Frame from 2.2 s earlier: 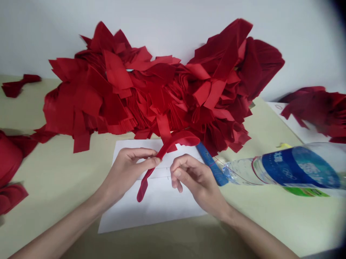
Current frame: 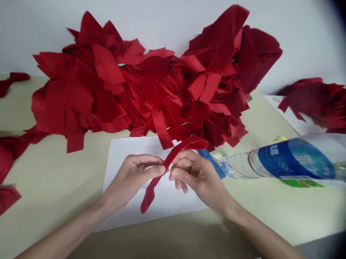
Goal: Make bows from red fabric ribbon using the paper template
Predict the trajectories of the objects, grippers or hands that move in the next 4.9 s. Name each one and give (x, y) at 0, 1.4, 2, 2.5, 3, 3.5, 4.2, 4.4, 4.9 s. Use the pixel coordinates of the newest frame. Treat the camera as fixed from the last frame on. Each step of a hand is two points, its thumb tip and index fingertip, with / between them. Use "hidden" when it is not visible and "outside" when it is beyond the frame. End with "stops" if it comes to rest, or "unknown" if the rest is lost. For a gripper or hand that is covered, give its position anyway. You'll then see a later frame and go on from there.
red ribbon bow: (165, 167) (167, 172) (171, 197) (165, 167) (175, 209) (169, 178) (173, 208) (167, 177) (176, 220)
left hand: (166, 166)/(169, 170) (170, 172)/(173, 177) (168, 195)/(171, 200) (167, 167)/(168, 173) (172, 202)/(172, 205) (168, 182)/(169, 185) (170, 205)/(171, 207) (165, 181)/(167, 188) (172, 212)/(173, 211)
right hand: (170, 170)/(171, 171) (174, 174)/(170, 181) (174, 181)/(173, 190) (178, 176)/(171, 176) (176, 180)/(176, 187) (176, 175)/(174, 182) (179, 186)/(177, 194) (178, 185)/(171, 188) (181, 186)/(179, 195)

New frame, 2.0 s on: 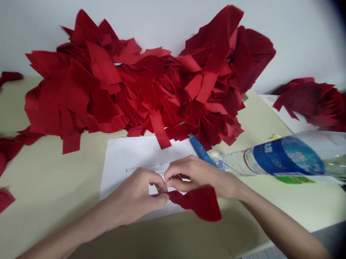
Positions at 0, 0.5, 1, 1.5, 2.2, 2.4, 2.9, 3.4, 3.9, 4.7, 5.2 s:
red ribbon bow: (169, 196) (163, 166) (172, 207) (166, 177) (170, 206) (164, 176) (173, 218) (171, 198) (165, 163) (164, 163) (168, 171)
left hand: (165, 193)/(169, 199) (164, 166)/(165, 172) (169, 201)/(169, 203) (165, 181)/(166, 184) (167, 204)/(168, 206) (163, 181)/(165, 187) (169, 210)/(170, 210) (171, 194)/(172, 195) (168, 164)/(169, 168) (167, 164)/(171, 165) (172, 171)/(177, 175)
right hand: (172, 180)/(170, 189) (175, 175)/(168, 176) (173, 179)/(173, 186) (174, 174)/(172, 181) (176, 185)/(174, 193) (175, 184)/(168, 187) (178, 185)/(176, 194) (180, 178)/(178, 186) (180, 175)/(173, 176) (184, 164)/(179, 157) (177, 169)/(172, 175)

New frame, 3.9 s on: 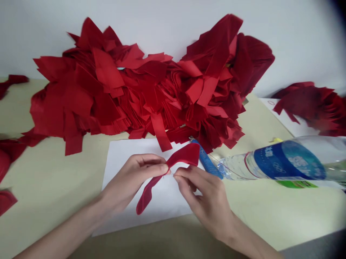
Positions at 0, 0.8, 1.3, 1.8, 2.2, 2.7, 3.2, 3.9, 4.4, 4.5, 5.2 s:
red ribbon bow: (167, 166) (166, 166) (170, 174) (168, 197) (158, 171) (161, 162) (164, 164) (166, 166) (167, 167) (168, 168) (168, 177)
left hand: (170, 167)/(170, 172) (169, 167)/(173, 168) (173, 174)/(178, 178) (165, 194)/(163, 203) (157, 172)/(160, 181) (158, 162)/(161, 166) (161, 166)/(163, 164) (170, 171)/(166, 167) (171, 172)/(167, 169) (172, 173)/(168, 170) (176, 183)/(174, 179)
right hand: (181, 178)/(175, 179) (185, 167)/(181, 160) (178, 172)/(174, 178) (171, 190)/(173, 195) (175, 177)/(166, 175) (167, 167)/(165, 170) (167, 169)/(167, 171) (171, 163)/(171, 171) (170, 168)/(171, 169) (167, 174)/(170, 170) (170, 179)/(172, 173)

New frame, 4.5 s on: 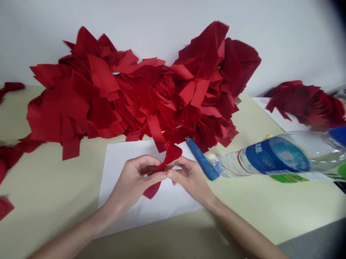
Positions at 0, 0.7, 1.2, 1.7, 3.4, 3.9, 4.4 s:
red ribbon bow: (164, 168) (164, 176) (173, 171) (161, 175) hidden hidden hidden
left hand: (168, 172)/(164, 170) (172, 182)/(170, 178) (151, 185)/(148, 188) (133, 179)/(131, 172) unknown
right hand: (163, 173)/(166, 169) (165, 178)/(168, 172) (191, 156)/(191, 154) (186, 167)/(187, 167) unknown

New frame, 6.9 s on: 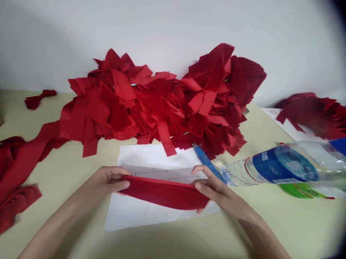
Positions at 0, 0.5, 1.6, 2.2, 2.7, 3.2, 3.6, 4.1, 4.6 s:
red ribbon strip: (167, 194) (165, 180) (171, 176) (173, 179) (164, 184) (172, 184) (176, 177) (177, 179) (178, 179)
left hand: (132, 180)/(137, 177) (132, 175)/(134, 174) (136, 177)/(135, 180) (138, 180)/(136, 185) (142, 184)/(138, 189) (134, 195)/(121, 197) (111, 162)/(122, 187) (131, 176)/(123, 186) (150, 184)/(151, 180)
right hand: (196, 182)/(191, 178) (200, 179)/(197, 172) (207, 167)/(211, 174) (209, 168)/(209, 176) (190, 186)/(188, 174) (198, 183)/(196, 184) (225, 171)/(229, 167) (223, 176)/(226, 173) (216, 177)/(217, 173)

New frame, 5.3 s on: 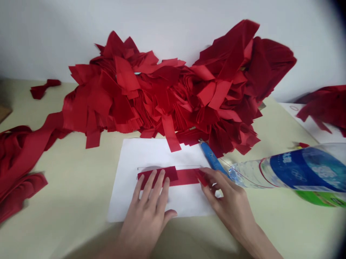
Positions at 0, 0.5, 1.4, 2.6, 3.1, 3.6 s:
red ribbon strip: (178, 177) (178, 180) (180, 183) (179, 184) (180, 183) (173, 184)
left hand: (175, 204)/(169, 181) (172, 210)/(166, 191) (161, 200)/(162, 189) (173, 218)/(170, 190) (172, 217)/(170, 190) (173, 214)/(170, 190)
right hand: (208, 181)/(200, 170) (208, 179)/(202, 169) (219, 171)/(220, 166) (219, 170)/(219, 166) (221, 170)/(220, 163) (190, 195)/(180, 190)

